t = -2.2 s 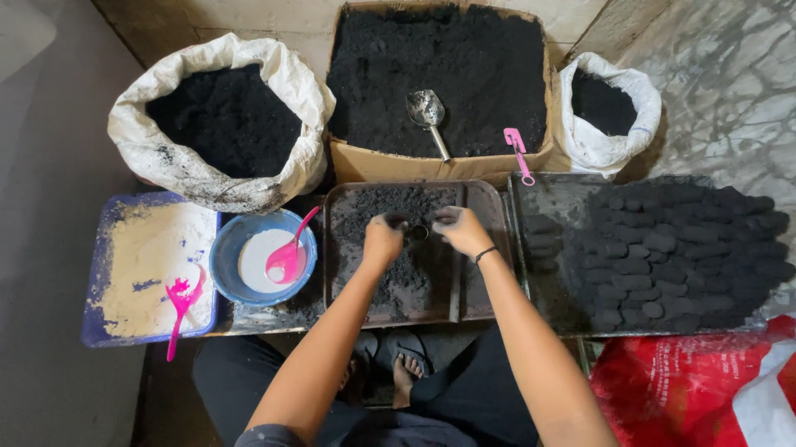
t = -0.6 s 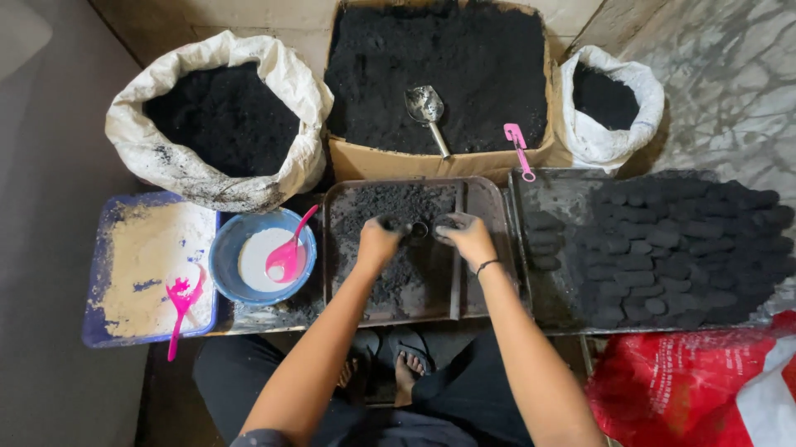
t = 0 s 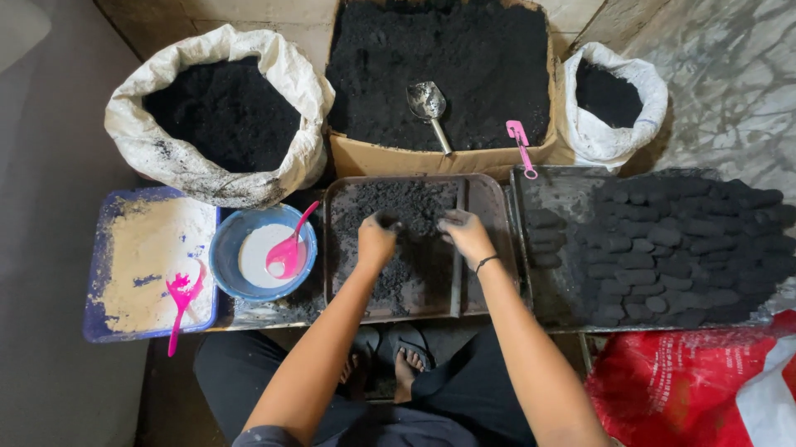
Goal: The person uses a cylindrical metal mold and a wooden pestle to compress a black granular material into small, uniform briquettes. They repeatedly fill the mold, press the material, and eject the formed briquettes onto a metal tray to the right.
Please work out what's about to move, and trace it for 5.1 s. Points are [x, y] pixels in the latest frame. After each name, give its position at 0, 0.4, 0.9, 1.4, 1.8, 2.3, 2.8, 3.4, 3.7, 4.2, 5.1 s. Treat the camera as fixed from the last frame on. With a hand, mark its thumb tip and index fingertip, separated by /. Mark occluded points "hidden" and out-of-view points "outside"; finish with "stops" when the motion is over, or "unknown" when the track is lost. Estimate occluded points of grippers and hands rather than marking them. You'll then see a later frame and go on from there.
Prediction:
charcoal-stained wooden pestle: [459, 248] [459, 248] [459, 248] [457, 246] [505, 202] [472, 203] [442, 200] [442, 199] [433, 204] [421, 208] [428, 229]
left hand: [396, 224]/[392, 221] [422, 239]/[414, 217] [425, 247]/[406, 208] [419, 239]/[413, 222] [416, 242]/[411, 223] [418, 243]/[412, 223] [416, 239]/[410, 220] [420, 235]/[415, 218] [421, 233]/[412, 220] [412, 240]/[411, 219] [416, 241]/[413, 221]
right hand: [434, 225]/[443, 214] [426, 231]/[430, 227] [459, 274]/[454, 272] [463, 259]/[450, 250] [509, 190]/[518, 182] [460, 179]/[466, 184] [430, 176]/[435, 201] [426, 179]/[429, 203] [413, 187]/[427, 211] [399, 198]/[410, 212] [403, 216]/[418, 231]

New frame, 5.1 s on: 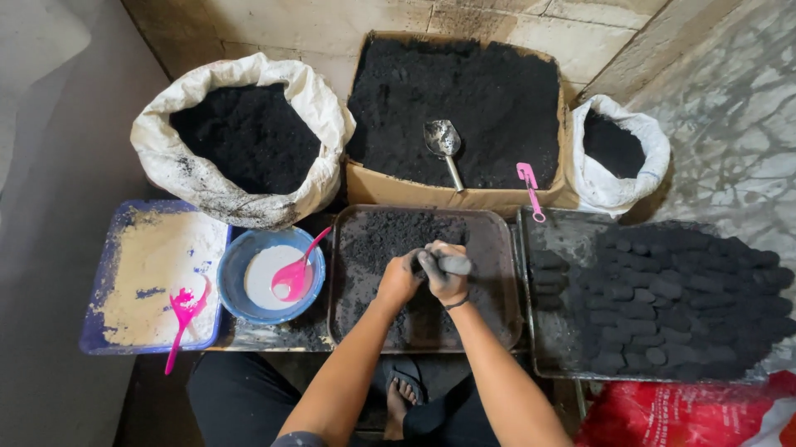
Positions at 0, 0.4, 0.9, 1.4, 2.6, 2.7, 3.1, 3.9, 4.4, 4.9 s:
charcoal-stained wooden pestle: [442, 264] [438, 252] [433, 243] [446, 232] [440, 235] [439, 234] [441, 228] [460, 240] [448, 242] [446, 233]
right hand: [419, 251]/[432, 266] [420, 237]/[424, 255] [416, 230]/[428, 251] [430, 219]/[436, 241] [420, 227]/[427, 245] [419, 228]/[426, 247] [421, 223]/[429, 243] [436, 228]/[441, 250] [428, 232]/[433, 249] [428, 222]/[433, 241]

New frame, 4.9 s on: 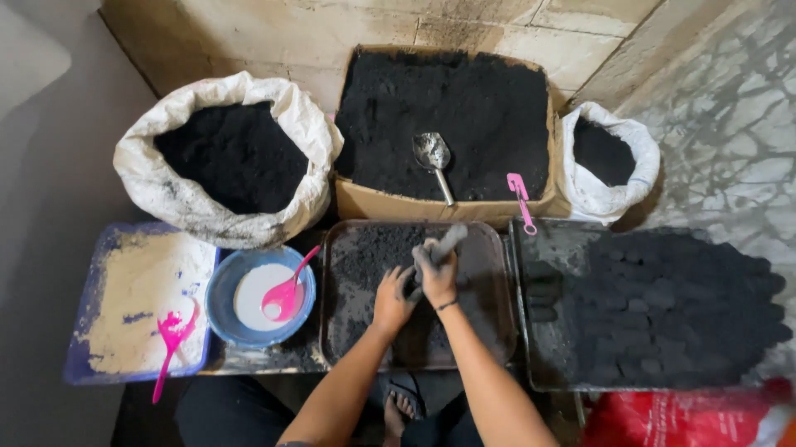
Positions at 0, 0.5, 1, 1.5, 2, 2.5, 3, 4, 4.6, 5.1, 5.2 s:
charcoal-stained wooden pestle: [438, 255] [465, 266] [441, 278] [446, 269] [456, 281] [452, 290] [447, 269] [438, 291] [417, 268] stops
left hand: [421, 289]/[413, 269] [424, 288]/[412, 268] [421, 287]/[416, 273] [424, 286]/[415, 270] [426, 288]/[419, 270] [426, 289]/[419, 271] [426, 287]/[420, 268] [419, 293]/[416, 267] [416, 285]/[408, 292] stops
right hand: [419, 243]/[425, 262] [450, 242]/[453, 266] [419, 260]/[421, 281] [424, 254]/[430, 272] [444, 255]/[441, 275] [435, 269]/[443, 283] [430, 253]/[437, 279] [408, 275]/[420, 284] [394, 258]/[406, 286] [392, 253]/[404, 276] [393, 257]/[407, 279]

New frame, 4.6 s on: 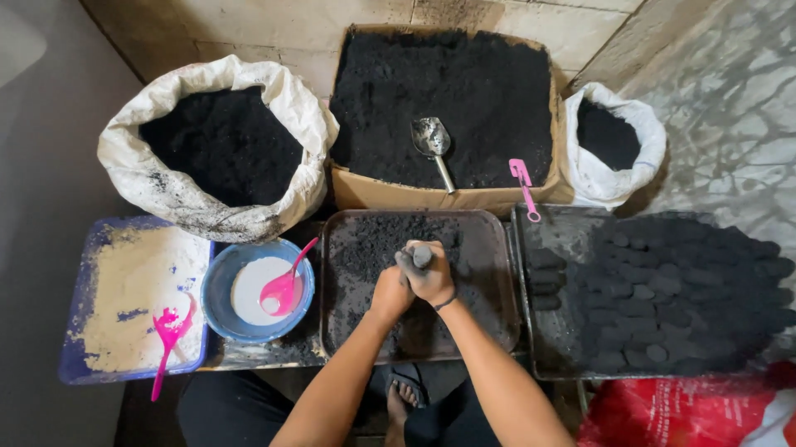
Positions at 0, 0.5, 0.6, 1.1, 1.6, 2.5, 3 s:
charcoal-stained wooden pestle: [419, 261] [417, 258] [419, 261] [417, 248] [434, 238] [438, 238] [448, 231]
left hand: [418, 277]/[409, 284] [414, 275]/[408, 281] [414, 274]/[408, 279] [419, 282]/[415, 265] [424, 281]/[419, 262] stops
right hand: [395, 251]/[407, 280] [392, 246]/[405, 270] [393, 250]/[408, 273] [394, 240]/[408, 252] [412, 230]/[433, 251] [417, 229]/[431, 251] [429, 219]/[444, 231]

